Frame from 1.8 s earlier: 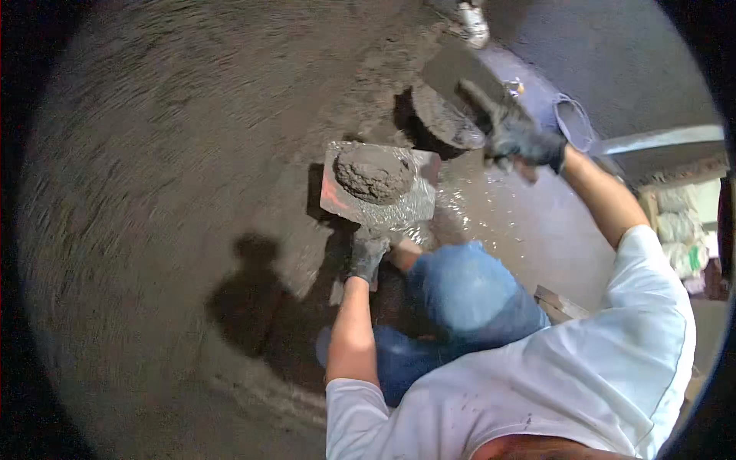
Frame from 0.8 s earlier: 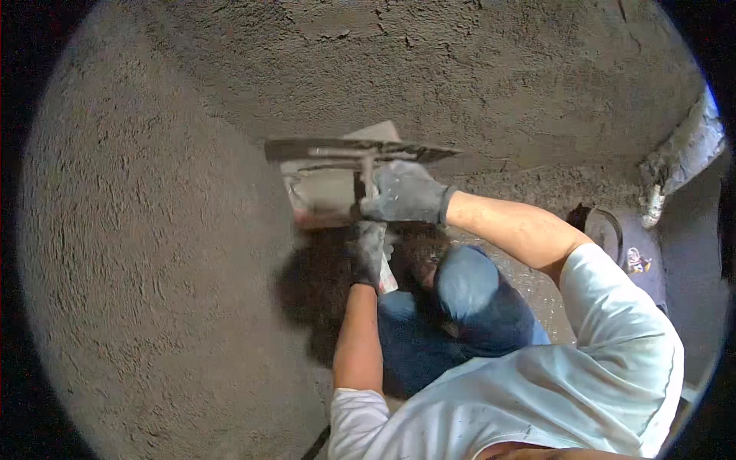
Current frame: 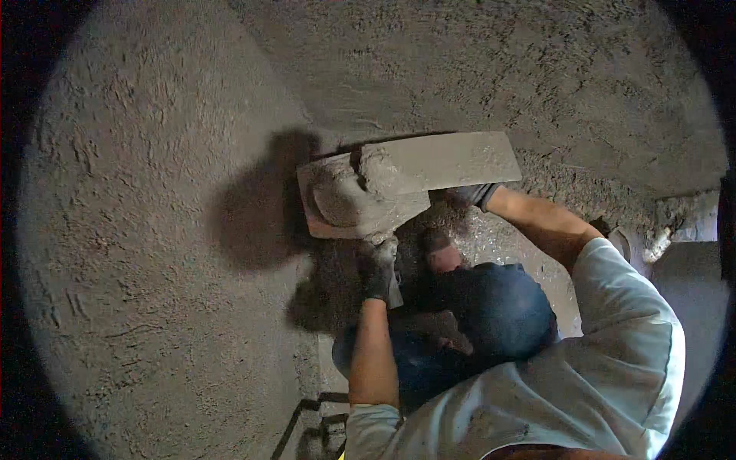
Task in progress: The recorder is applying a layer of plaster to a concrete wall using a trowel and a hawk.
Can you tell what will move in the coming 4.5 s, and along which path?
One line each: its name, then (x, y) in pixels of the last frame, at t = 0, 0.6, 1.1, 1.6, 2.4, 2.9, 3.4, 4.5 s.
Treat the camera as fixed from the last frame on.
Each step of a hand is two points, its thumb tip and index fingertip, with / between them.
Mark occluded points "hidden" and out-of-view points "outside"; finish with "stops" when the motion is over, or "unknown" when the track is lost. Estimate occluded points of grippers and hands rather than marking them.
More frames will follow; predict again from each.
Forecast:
square plastering hawk: (359, 198) (366, 225) (360, 222) (357, 220) (357, 226) (356, 217) (372, 210) (364, 222)
long rectangular steel trowel: (437, 162) (383, 143) (380, 95) (362, 115) (370, 138) (434, 149) (448, 168) (364, 126)
left hand: (382, 248)/(386, 249) (373, 249)/(379, 243) (380, 249)/(384, 244) (378, 247)/(380, 244) (380, 258)/(381, 253) (367, 265)/(369, 257) (399, 254)/(393, 246) (400, 266)/(403, 266)
right hand: (423, 175)/(418, 164) (382, 166)/(387, 165) (379, 140)/(383, 143) (363, 151)/(373, 145) (371, 163)/(381, 168) (440, 189)/(443, 178) (447, 178)/(441, 168) (367, 151)/(371, 145)

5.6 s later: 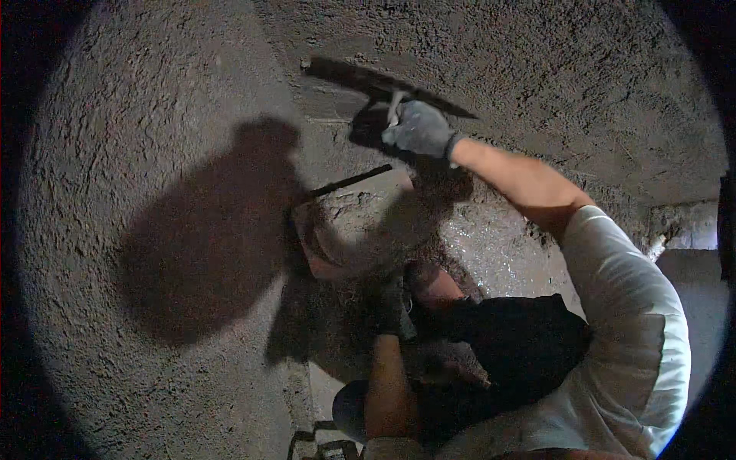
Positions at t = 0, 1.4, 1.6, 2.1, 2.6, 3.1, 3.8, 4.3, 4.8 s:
square plastering hawk: (361, 223) (429, 233) (406, 217) (380, 219) (388, 212) (372, 218) (387, 186) (396, 194) (395, 221)
long rectangular steel trowel: (393, 87) (464, 177) (447, 147) (424, 81) (460, 104) (454, 133) (472, 205) (474, 173) (453, 145)
left hand: (403, 278)/(389, 265) (438, 284)/(437, 267) (434, 269)/(431, 257) (408, 273)/(402, 267) (412, 266)/(400, 259) (399, 272)/(391, 262) (415, 262)/(404, 247) (417, 261)/(409, 249) (415, 273)/(409, 262)
right hand: (401, 126)/(409, 117) (480, 199)/(470, 185) (442, 162)/(440, 153) (426, 122)/(435, 118) (467, 140)/(478, 137) (456, 155)/(458, 149) (466, 235)/(463, 228) (491, 225)/(495, 204) (442, 165)/(436, 154)

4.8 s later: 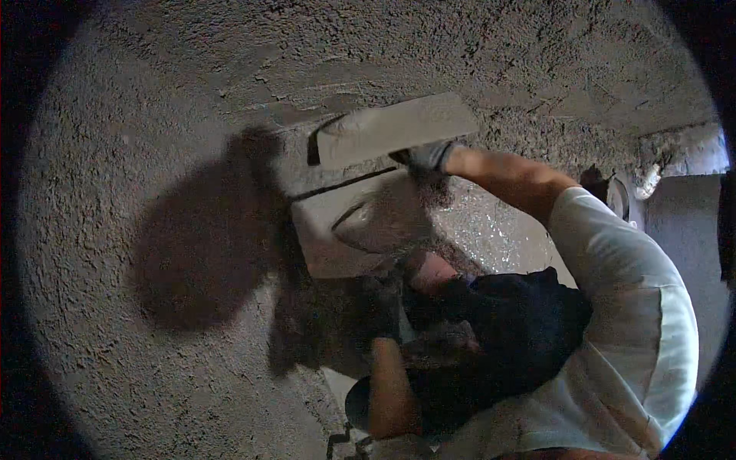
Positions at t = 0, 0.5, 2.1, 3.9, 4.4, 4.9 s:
long rectangular steel trowel: (397, 128) (326, 121) (308, 107) (305, 105) (406, 102) (366, 110)
left hand: (397, 270)/(388, 260) (386, 268)/(392, 275) (393, 270)/(389, 265) (396, 265)/(392, 260) (387, 271)/(376, 269) (386, 274)/(378, 265)
right hand: (391, 152)/(382, 142) (333, 133)/(338, 125) (318, 135)/(322, 125) (319, 140)/(323, 129) (412, 130)/(412, 117) (372, 139)/(373, 132)

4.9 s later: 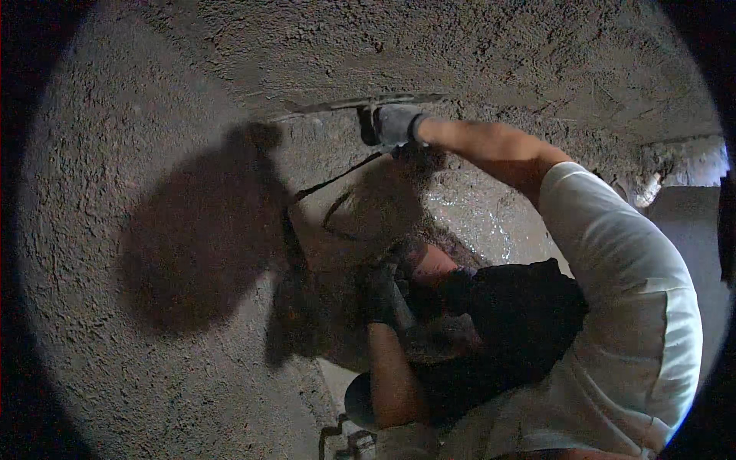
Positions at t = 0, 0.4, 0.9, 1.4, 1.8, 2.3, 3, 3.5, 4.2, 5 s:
square plastering hawk: (355, 215) (352, 220) (365, 207) (358, 212) (351, 216) (348, 216) (377, 123) (556, 80) (509, 143) (529, 117)
long rectangular steel trowel: (374, 102) (379, 114) (399, 99) (423, 120) (443, 103) (406, 101) (506, 171) (649, 118) (582, 50) (616, 69)
left hand: (386, 266)/(378, 257) (373, 278)/(371, 273) (375, 275)/(379, 273) unknown
right hand: (379, 131)/(380, 124) (381, 157)/(381, 147) (371, 155)/(369, 153) (446, 137)/(443, 126) (441, 129)/(449, 127) (420, 125)/(421, 110) (520, 226)/(525, 210) (642, 184)/(638, 164) (592, 90)/(584, 80) (616, 109)/(611, 111)

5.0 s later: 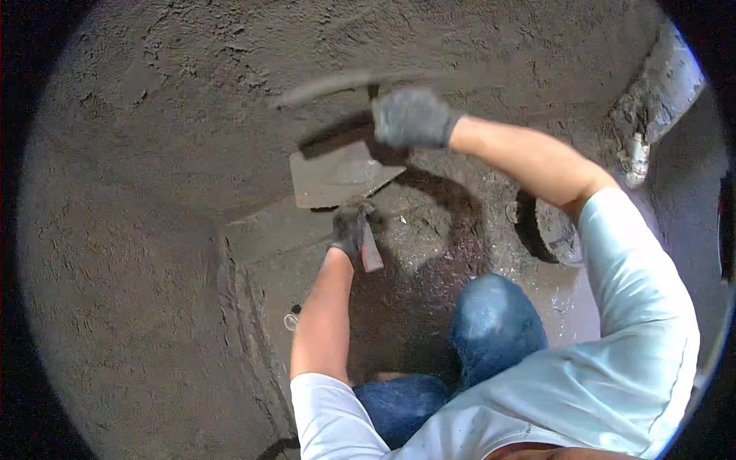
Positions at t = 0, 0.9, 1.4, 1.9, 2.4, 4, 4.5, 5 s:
square plastering hawk: (343, 171) (400, 159) (386, 173) (406, 167) (484, 241) (414, 127) (424, 153) (476, 203)
long rectangular steel trowel: (362, 84) (432, 107) (360, 22) (448, 123) (590, 182) (466, 149) (470, 108) (496, 70)
left hand: (366, 200)/(372, 202) (395, 214)/(395, 199) (411, 209)/(414, 217) (422, 210)/(422, 216) (452, 266)/(449, 270) (432, 192)/(433, 186) (452, 210)/(454, 214) (463, 260)/(464, 260)
right hand: (386, 118)/(398, 119) (455, 140)/(457, 132) (395, 46)/(399, 40) (447, 154)/(455, 155) (596, 202)/(600, 197) (480, 187)/(482, 168) (483, 164)/(489, 161) (504, 100)/(508, 95)

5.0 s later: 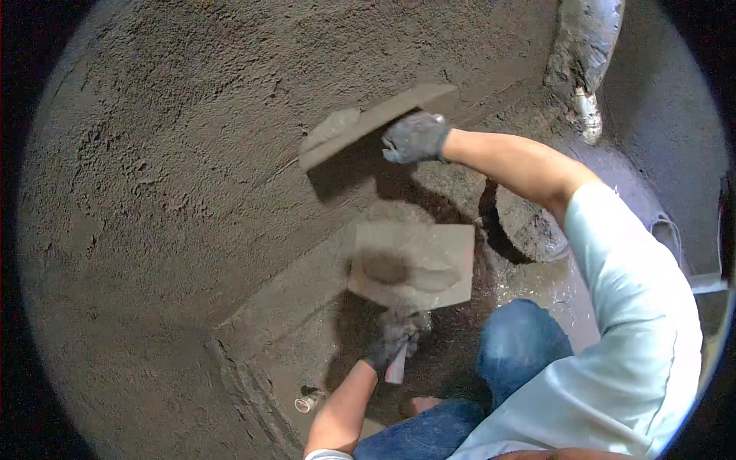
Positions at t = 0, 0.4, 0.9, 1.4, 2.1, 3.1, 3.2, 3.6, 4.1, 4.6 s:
square plastering hawk: (412, 264) (337, 296) (337, 302) (342, 246) (324, 257) (382, 268) (368, 274) (359, 275) (346, 247) (348, 252)
long rectangular steel trowel: (374, 123) (327, 65) (327, 157) (315, 71) (319, 231) (371, 84) (369, 69) (375, 140) (391, 86) (353, 222)
left hand: (415, 328)/(419, 324) (359, 351)/(362, 346) (363, 347)/(368, 341) (370, 304)/(372, 304) (372, 299)/(363, 286) (394, 314)/(397, 310) (385, 317)/(385, 311) (382, 318)/(383, 316) (376, 296)/(376, 292) (396, 297)/(386, 285)
right hand: (393, 154)/(399, 143) (352, 101)/(361, 87) (352, 188)/(353, 172) (343, 87)/(357, 71) (349, 269)/(357, 263) (400, 113)/(408, 104) (395, 107)/(405, 99) (399, 167)/(409, 160) (414, 127)/(430, 115) (380, 268)/(379, 254)

